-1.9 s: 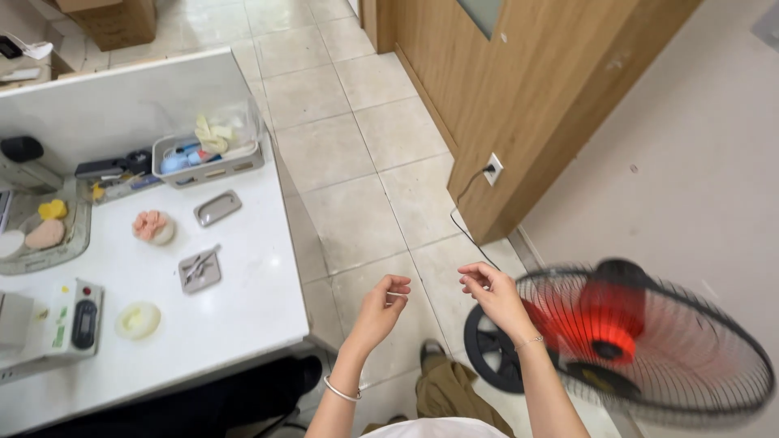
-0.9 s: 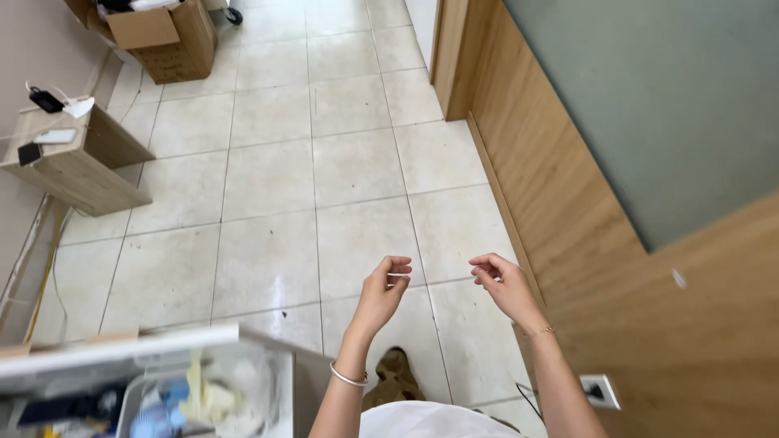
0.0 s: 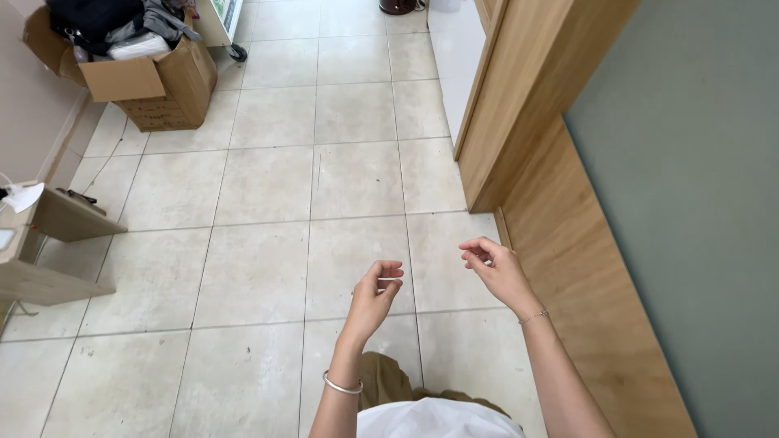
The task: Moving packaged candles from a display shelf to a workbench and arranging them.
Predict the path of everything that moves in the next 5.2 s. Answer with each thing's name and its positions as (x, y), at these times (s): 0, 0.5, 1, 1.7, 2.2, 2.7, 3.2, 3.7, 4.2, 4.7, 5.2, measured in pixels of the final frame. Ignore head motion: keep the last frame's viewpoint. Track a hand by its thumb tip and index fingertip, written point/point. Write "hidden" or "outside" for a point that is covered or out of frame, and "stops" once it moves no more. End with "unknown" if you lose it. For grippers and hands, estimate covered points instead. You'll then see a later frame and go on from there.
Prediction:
left hand: (395, 281)/(398, 265) (371, 103)/(376, 94) (385, 13)/(389, 6) outside outside outside outside outside outside outside outside
right hand: (467, 254)/(461, 249) (435, 99)/(432, 97) (435, 12)/(434, 12) outside outside outside outside outside outside outside outside

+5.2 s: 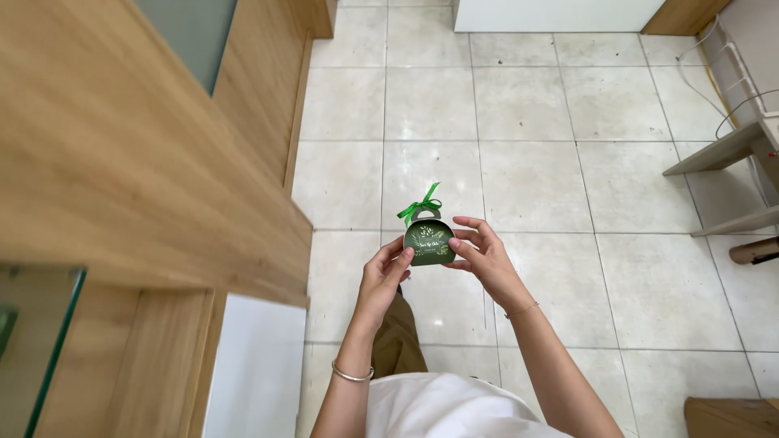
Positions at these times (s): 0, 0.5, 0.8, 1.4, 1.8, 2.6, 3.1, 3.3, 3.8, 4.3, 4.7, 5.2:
small green and white leaf-print candle box with green ribbon: (428, 237) (413, 62) outside outside outside outside outside outside outside outside outside outside
left hand: (408, 249)/(406, 238) (393, 62)/(394, 67) outside outside outside outside outside outside outside outside outside outside
right hand: (453, 238)/(453, 218) (431, 56)/(432, 53) outside outside outside outside outside outside outside outside outside outside

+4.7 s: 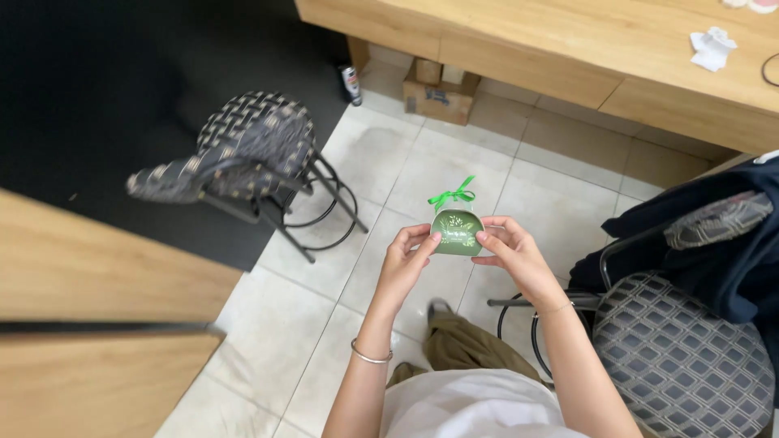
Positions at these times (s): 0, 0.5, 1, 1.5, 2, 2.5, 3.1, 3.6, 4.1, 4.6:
small green and white leaf-print candle box with green ribbon: (456, 230) (461, 57) outside outside outside outside outside outside hidden hidden
left hand: (437, 236)/(430, 228) (443, 74)/(440, 75) (436, 4)/outside outside outside outside outside outside (378, 97)/(369, 100) (410, 277)/(399, 285)
right hand: (483, 235)/(478, 224) (482, 73)/(479, 59) (464, 6)/outside outside outside outside outside outside (364, 78)/(358, 83) (363, 266)/(363, 275)

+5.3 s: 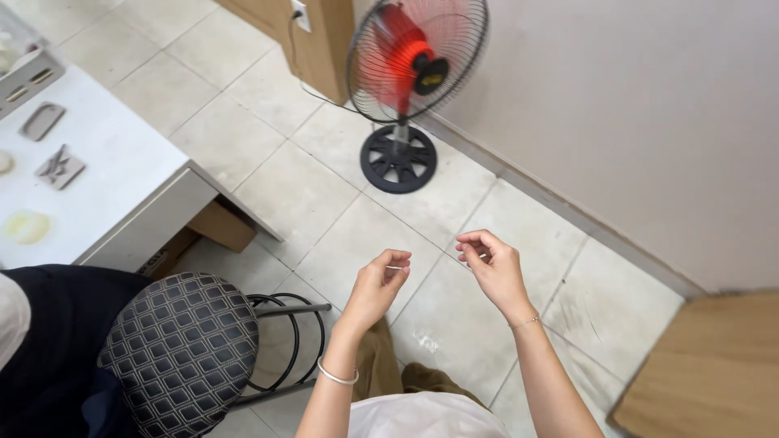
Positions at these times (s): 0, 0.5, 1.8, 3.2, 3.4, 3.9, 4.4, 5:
left hand: (407, 269)/(409, 257) (293, 113)/(293, 108) outside outside outside outside outside outside
right hand: (465, 246)/(459, 241) (336, 92)/(331, 89) outside outside outside outside outside outside

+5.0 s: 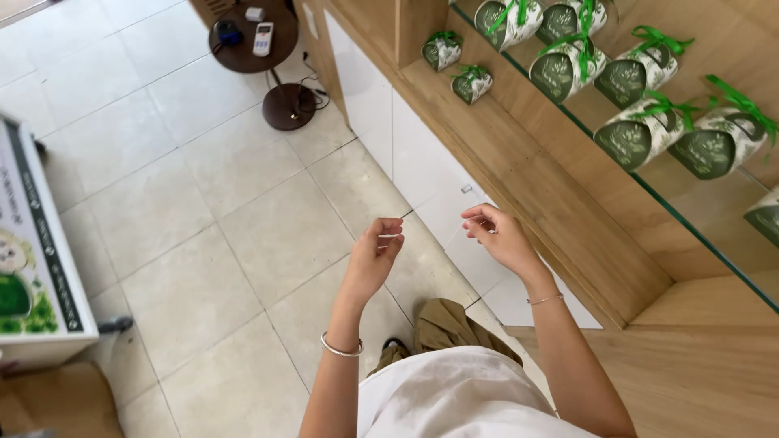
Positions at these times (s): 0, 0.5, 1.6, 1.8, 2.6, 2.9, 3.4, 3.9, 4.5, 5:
small green and white leaf-print candle box with green ribbon: (471, 84) (471, 84) (452, 87) (434, 99) (412, 236) (380, 361) outside outside outside outside
left hand: (399, 235)/(398, 223) (395, 114)/(397, 105) (385, 72)/(395, 59) (401, 70)/(418, 47) (403, 209)/(446, 209) (365, 345)/(426, 351) outside outside outside outside
right hand: (468, 223)/(462, 219) (483, 103)/(484, 97) (465, 81)/(470, 74) (456, 80)/(460, 82) (431, 231)/(445, 241) (393, 391)/(404, 395) outside outside outside outside

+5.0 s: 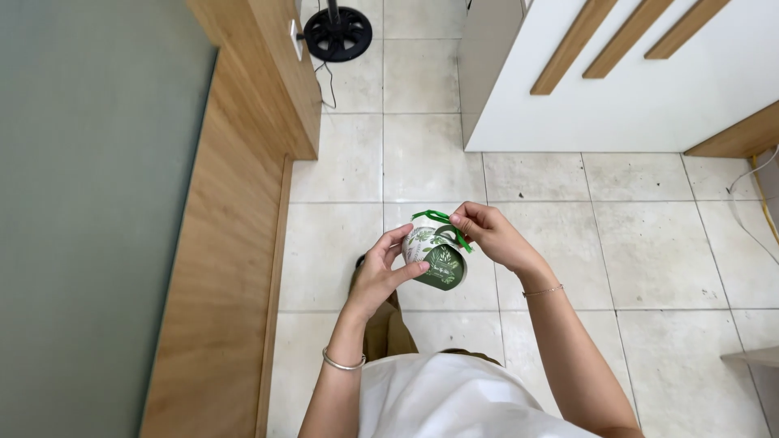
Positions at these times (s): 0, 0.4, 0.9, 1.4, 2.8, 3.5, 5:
small green and white leaf-print candle box with green ribbon: (435, 255) (388, 81) outside outside outside outside outside
left hand: (426, 268)/(414, 227) (383, 77)/(377, 64) outside outside outside outside outside
right hand: (451, 217)/(451, 232) (409, 46)/(409, 63) outside outside outside outside outside

